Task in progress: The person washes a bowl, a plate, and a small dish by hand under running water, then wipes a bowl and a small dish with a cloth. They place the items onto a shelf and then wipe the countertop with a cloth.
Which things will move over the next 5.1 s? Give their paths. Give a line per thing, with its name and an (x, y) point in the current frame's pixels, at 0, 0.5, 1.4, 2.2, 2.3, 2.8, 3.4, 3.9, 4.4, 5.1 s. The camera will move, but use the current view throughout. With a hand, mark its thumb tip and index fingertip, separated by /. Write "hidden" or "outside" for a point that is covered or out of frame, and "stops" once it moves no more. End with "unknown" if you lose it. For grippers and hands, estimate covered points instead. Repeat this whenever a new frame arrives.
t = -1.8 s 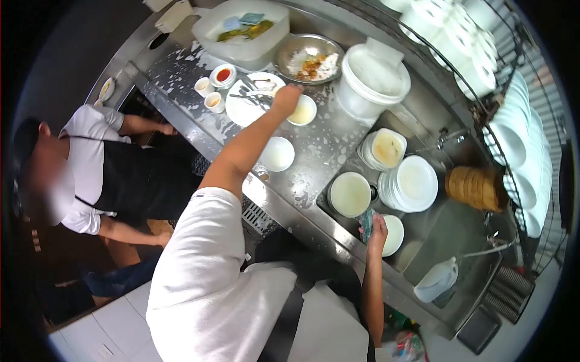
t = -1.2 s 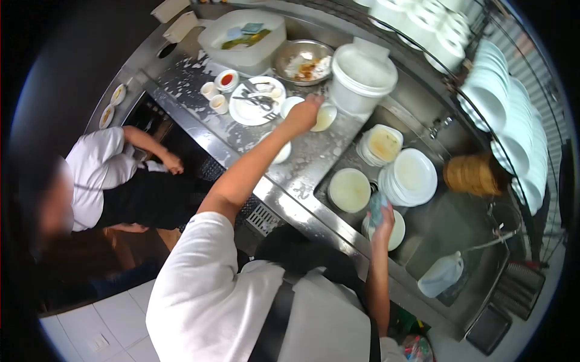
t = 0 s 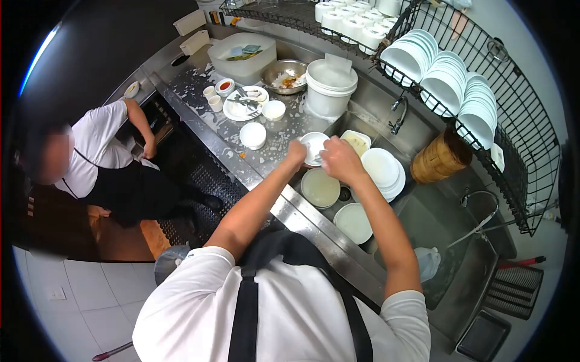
blue-green scouring sponge: hidden (314, 126) (296, 122) (282, 129) (283, 134) (293, 151) (303, 169) (310, 125) (330, 80) (314, 59)
small white bowl: (314, 148) (328, 139) (276, 126) (252, 133) stops
left hand: (309, 146)/(309, 142) (324, 133)/(324, 132) (267, 122)/(271, 115) (250, 119)/(247, 119) (245, 105)/(242, 106) (242, 96)/(247, 94) (271, 70)/(274, 70) (287, 63)/(287, 63) (248, 64)/(247, 64) (267, 39)/(267, 41)
right hand: (326, 161)/(326, 156) (332, 130)/(322, 125) (287, 123)/(298, 120) (285, 115)/(291, 119) (286, 121)/(292, 124) (296, 141)/(302, 143) (309, 159)/(313, 161) (311, 119)/(320, 119) (328, 82)/(335, 81) (312, 61)/(317, 54)

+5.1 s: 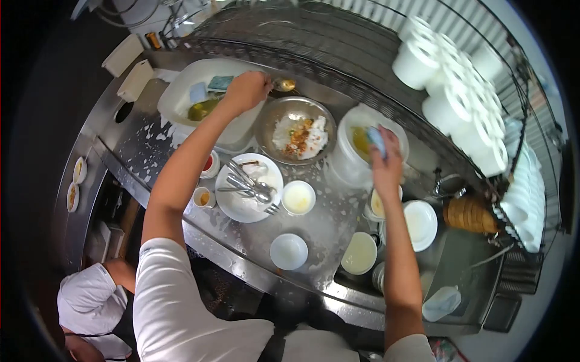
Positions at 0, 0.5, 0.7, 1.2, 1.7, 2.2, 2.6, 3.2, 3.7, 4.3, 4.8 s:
blue-green scouring sponge: (376, 141) (363, 204) (398, 212) (387, 231) (397, 225) (397, 237) (381, 258) (378, 204) (367, 139) stops
metal spoon: (282, 85) (368, 191) (392, 229) (387, 251) (372, 240) (285, 163) (221, 111) hidden hidden hidden hidden
bunch of metal forks and spoons: (249, 186) (249, 186) (249, 186) (249, 186) (249, 186) (249, 186) (249, 186) (249, 186) (259, 188) (262, 184) (242, 172)
left hand: (268, 85)/(265, 86) (363, 219)/(363, 217) (380, 237)/(379, 236) (377, 255)/(375, 257) (362, 251)/(361, 249) (311, 216)/(310, 216) (207, 105)/(208, 102) (239, 188)/(245, 182) (250, 184)/(254, 180) (249, 184)/(253, 180) (234, 185)/(226, 170)
right hand: (374, 146)/(379, 128) (380, 221)/(383, 211) (409, 225)/(412, 221) (397, 247)/(399, 241) (417, 235)/(417, 231) (400, 240)/(410, 238) (392, 254)/(389, 248) (370, 156)/(376, 148) (351, 167)/(355, 160) (268, 203)/(270, 194) (290, 154)/(288, 147)

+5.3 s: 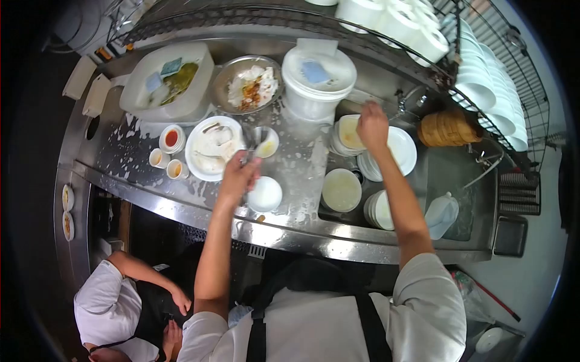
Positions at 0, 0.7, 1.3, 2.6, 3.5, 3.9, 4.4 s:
bunch of metal forks and spoons: (251, 156) (397, 134) (387, 139) hidden hidden hidden hidden
small white sauce cup: (171, 138) (171, 138) (171, 138) (171, 138) (175, 137) (222, 132) (389, 133)
left hand: (259, 159)/(255, 156) (389, 144)/(385, 146) (390, 149)/(383, 146) (159, 117)/(157, 121) (181, 146)/(179, 135) (228, 152)/(228, 124) (382, 131)/(382, 130)
right hand: (364, 115)/(362, 104) (396, 132)/(392, 129) (389, 123)/(387, 124) (373, 179)/(370, 179) (368, 189)/(365, 189) (374, 165)/(370, 163) (394, 133)/(390, 126)

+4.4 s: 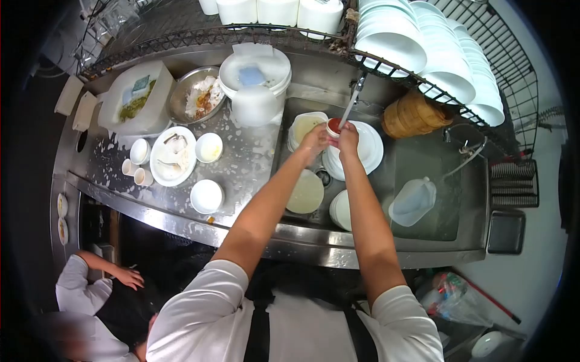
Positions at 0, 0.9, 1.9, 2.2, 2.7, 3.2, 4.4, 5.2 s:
small white sauce cup: (335, 127) hidden (331, 147) (327, 141) (338, 140) (263, 75) (272, 77) (272, 77)
small white bowl: (140, 151) (140, 151) (140, 151) (140, 151) (140, 151) (140, 151) (132, 147) (317, 140)
left hand: (325, 124)/(329, 124) (326, 135)/(338, 132) (314, 139)/(328, 134) (312, 135)/(325, 129) (330, 132)/(329, 131) (160, 189)/(156, 187) (126, 150)/(123, 143) (299, 121)/(312, 130)
right hand: (341, 125)/(337, 119) (335, 136)/(338, 138) (342, 130)/(333, 133) (339, 117)/(331, 123) (339, 131)/(327, 133) (247, 84)/(257, 63) (224, 148)/(231, 141) (326, 142)/(328, 133)

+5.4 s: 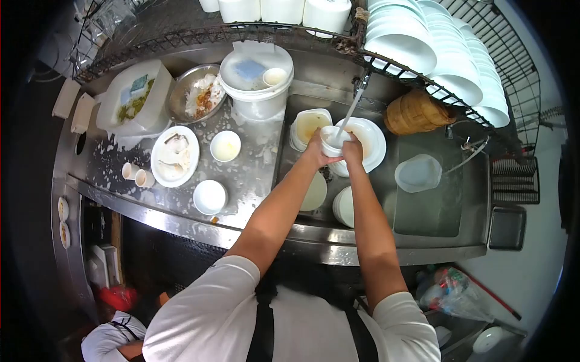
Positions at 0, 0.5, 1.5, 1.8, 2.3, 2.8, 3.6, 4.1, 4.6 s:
blue-green scouring sponge: (250, 70) (250, 70) (250, 70) (250, 70) (250, 70) (250, 70) (250, 70) (242, 70) (259, 57)
small white bowl: (334, 141) (336, 147) (304, 145) (246, 137) (220, 146) stops
white ceramic soup spoon: (172, 166) (172, 166) (172, 166) (172, 166) (178, 160) (333, 121) (287, 94) hidden hidden
left hand: (320, 128)/(337, 133) (327, 138)/(339, 137) (295, 139)/(283, 137) (210, 157)/(206, 153) (165, 169)/(168, 163) (325, 127)/(322, 132) (276, 103)/(277, 99) (184, 125)/(183, 124) (198, 192)/(197, 186)
right hand: (346, 143)/(344, 132) (348, 141)/(344, 128) (309, 149)/(305, 142) (255, 135)/(256, 127) (226, 133)/(230, 124) (331, 117)/(325, 120) (310, 101)/(308, 98) (231, 74)/(230, 63) (248, 57)/(255, 52)

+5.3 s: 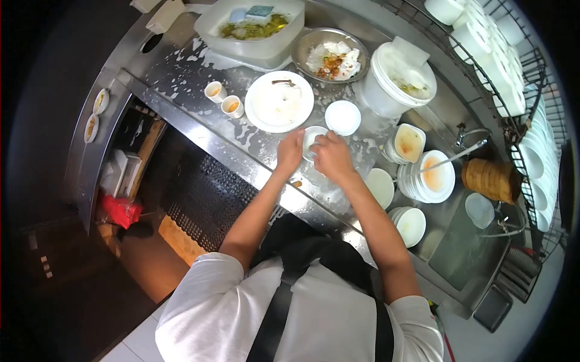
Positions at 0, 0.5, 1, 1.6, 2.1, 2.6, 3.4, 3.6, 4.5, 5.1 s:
blue-green scouring sponge: (389, 124) (372, 175) (439, 176) (425, 160) (413, 185) (411, 183) (408, 179) (416, 193) (408, 172) (407, 82)
small white bowl: (343, 118) (344, 118) (335, 109) (394, 162) (416, 191) (419, 196) (413, 182) (407, 184) (387, 159) (316, 141)
left hand: (301, 133)/(302, 132) (329, 109)/(332, 103) (326, 116)/(325, 108) (384, 145)/(401, 151) (425, 175)/(427, 182) (426, 178)/(430, 190) (418, 170)/(422, 175) (409, 181)/(413, 175) (387, 153)/(381, 143) (305, 135)/(296, 131)
right hand: (320, 158)/(314, 149) (381, 173)/(380, 166) (450, 181)/(448, 174) (434, 167)/(435, 157) (421, 184)/(417, 180) (430, 199)/(428, 195) (412, 190)/(409, 182) (427, 202)/(426, 191) (413, 183)/(417, 168) (411, 88)/(415, 80)

